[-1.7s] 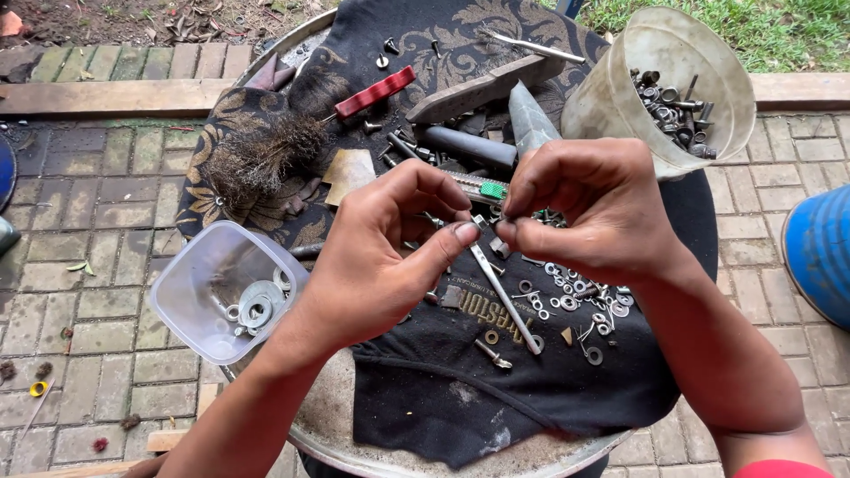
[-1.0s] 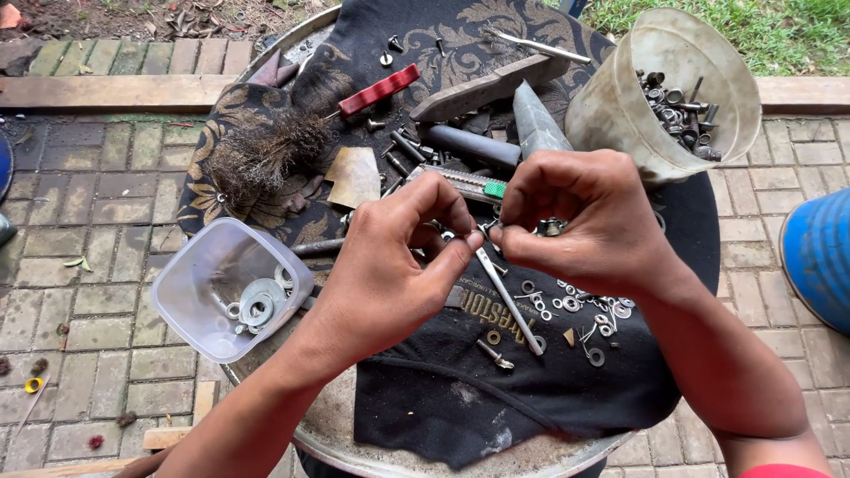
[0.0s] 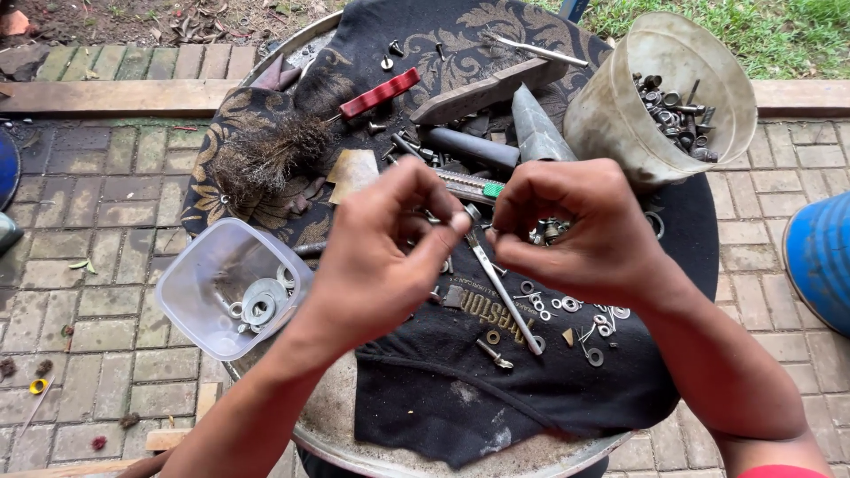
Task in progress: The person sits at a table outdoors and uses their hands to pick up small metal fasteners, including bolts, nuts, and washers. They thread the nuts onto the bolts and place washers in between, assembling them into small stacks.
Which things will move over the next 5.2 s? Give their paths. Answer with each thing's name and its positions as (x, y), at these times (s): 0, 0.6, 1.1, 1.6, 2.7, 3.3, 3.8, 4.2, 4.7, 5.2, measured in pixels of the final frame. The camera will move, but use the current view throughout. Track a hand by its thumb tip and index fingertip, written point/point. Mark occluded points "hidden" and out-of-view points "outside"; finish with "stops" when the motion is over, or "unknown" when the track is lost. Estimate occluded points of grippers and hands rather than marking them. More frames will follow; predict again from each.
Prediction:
metal bolt with washers: (438, 219) (443, 220) (452, 236) (449, 236) (456, 256) (467, 256) hidden hidden hidden hidden
small metal nut: hidden hidden (490, 227) (489, 228) hidden (502, 243) hidden hidden hidden hidden
left hand: (468, 219)/(449, 225) (468, 221)/(457, 214) (474, 235)/(468, 230) (471, 236)/(464, 231) (475, 258)/(491, 219) (472, 263)/(487, 229) (478, 247)/(483, 242) (477, 245)/(478, 250) (477, 248)/(466, 261) (477, 257)/(473, 262)
right hand: (493, 234)/(502, 234) (497, 216)/(496, 208) (500, 228)/(508, 227) (500, 233)/(517, 229) (519, 183)/(511, 180) (495, 247)/(504, 233) (497, 245)/(518, 227) (498, 253)/(521, 237) (502, 251)/(525, 229) (516, 255)/(533, 242)

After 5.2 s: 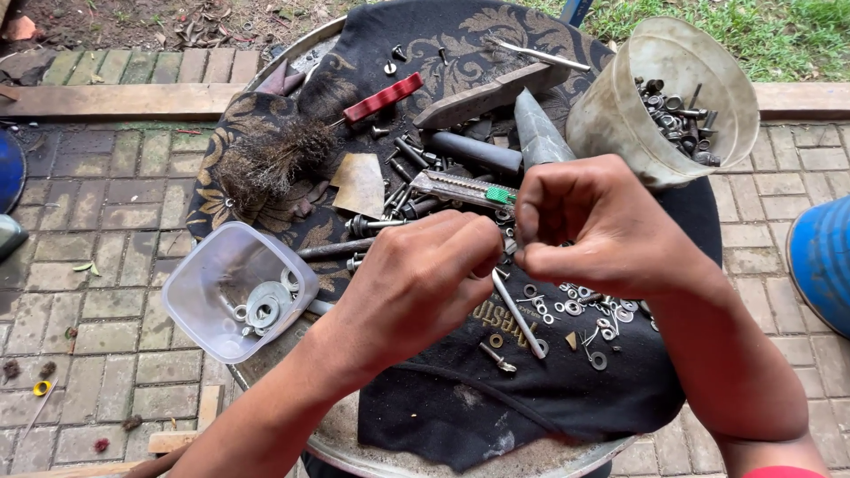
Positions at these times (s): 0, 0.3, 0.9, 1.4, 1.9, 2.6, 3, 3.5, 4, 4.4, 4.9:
metal bolt with washers: hidden (468, 262) hidden hidden hidden hidden hidden (492, 263) hidden hidden hidden
small metal nut: hidden hidden hidden hidden hidden hidden hidden (499, 263) (498, 259) (497, 255) (505, 238)
left hand: (479, 261)/(474, 266) (478, 247)/(469, 259) (488, 245)/(474, 268) (479, 244)/(469, 274) (487, 249)/(475, 273) (490, 246)/(475, 271) (486, 250)/(467, 280) (477, 235)/(461, 274) (474, 234)/(453, 273) (474, 232)/(465, 264) (486, 246)/(471, 274)
right hand: (517, 259)/(534, 247) (515, 250)/(529, 226) (508, 254)/(529, 238) (506, 260)/(528, 236) (512, 261)/(532, 240) (519, 258)/(539, 237) (520, 268)/(536, 249) (502, 272)/(527, 243) (487, 267)/(520, 239) (493, 259)/(536, 235) (503, 270)/(532, 249)

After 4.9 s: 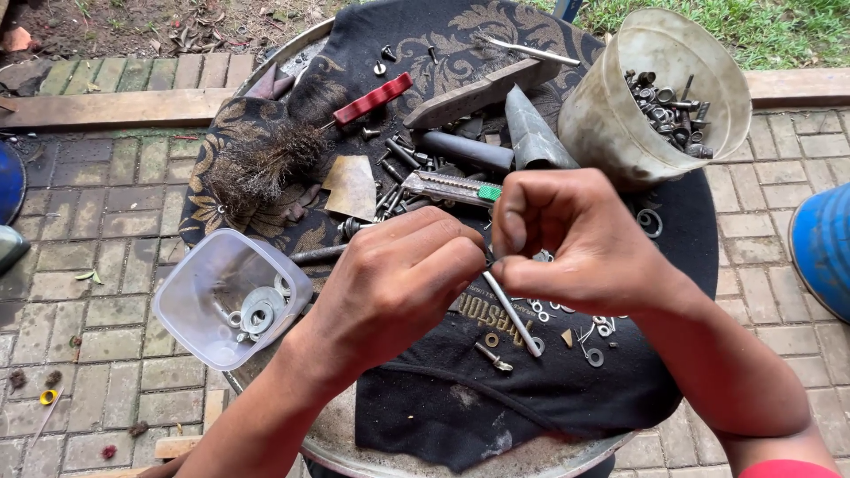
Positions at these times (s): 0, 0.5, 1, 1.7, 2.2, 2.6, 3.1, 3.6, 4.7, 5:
metal bolt with washers: hidden (487, 256) (463, 261) (447, 286) (446, 292) (446, 291) (442, 297) (455, 294) stops
small metal nut: (494, 237) (503, 218) hidden hidden hidden hidden (452, 301) (466, 294) hidden hidden
left hand: (473, 246)/(460, 275) (474, 268)/(479, 264) (471, 245)/(466, 236) (439, 305)/(446, 284) (447, 317)/(446, 293) (451, 315)/(439, 293) (442, 316)/(423, 320) (443, 314)/(433, 314) (456, 316)/(443, 315) (451, 319)/(445, 318)
right hand: (494, 269)/(522, 247) (511, 225)/(494, 202) (505, 194)/(503, 178) (497, 195)/(480, 183) (471, 284)/(464, 284) (467, 275)/(465, 277) (459, 298)/(452, 300) (468, 293)/(461, 289) (465, 301)/(463, 299) (465, 294)/(461, 294)

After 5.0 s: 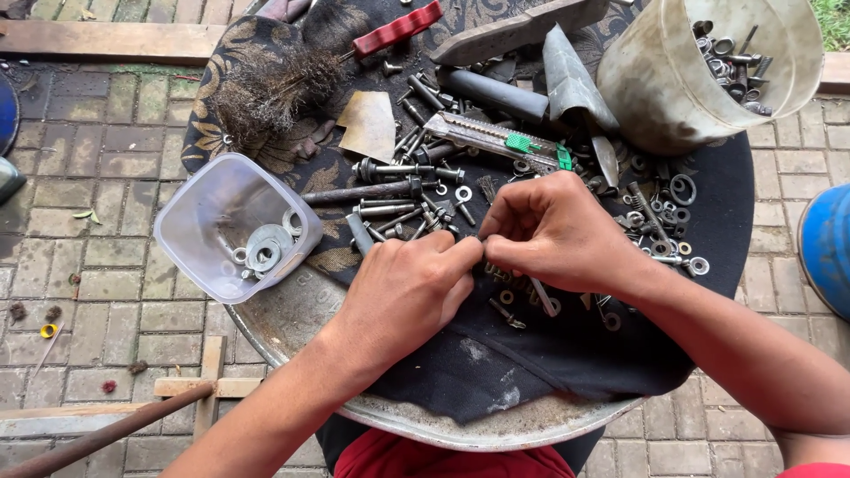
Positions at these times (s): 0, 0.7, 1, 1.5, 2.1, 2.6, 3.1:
metal bolt with washers: (477, 248) (476, 250) (471, 248) (475, 278) (471, 281) stops
small metal nut: hidden hidden (486, 242) hidden hidden (476, 277) (477, 276)
left hand: (471, 269)/(465, 268) (472, 265)/(459, 268) (461, 260)/(447, 261) (467, 288)/(449, 286) (467, 291)/(442, 289) (466, 291)/(446, 285) (454, 299)/(439, 283)
right hand: (487, 244)/(483, 243) (483, 260)/(488, 265) (495, 243)/(484, 239) (485, 258)/(478, 264) (491, 278)/(485, 280) (487, 277)/(480, 280) (488, 293)/(476, 283)

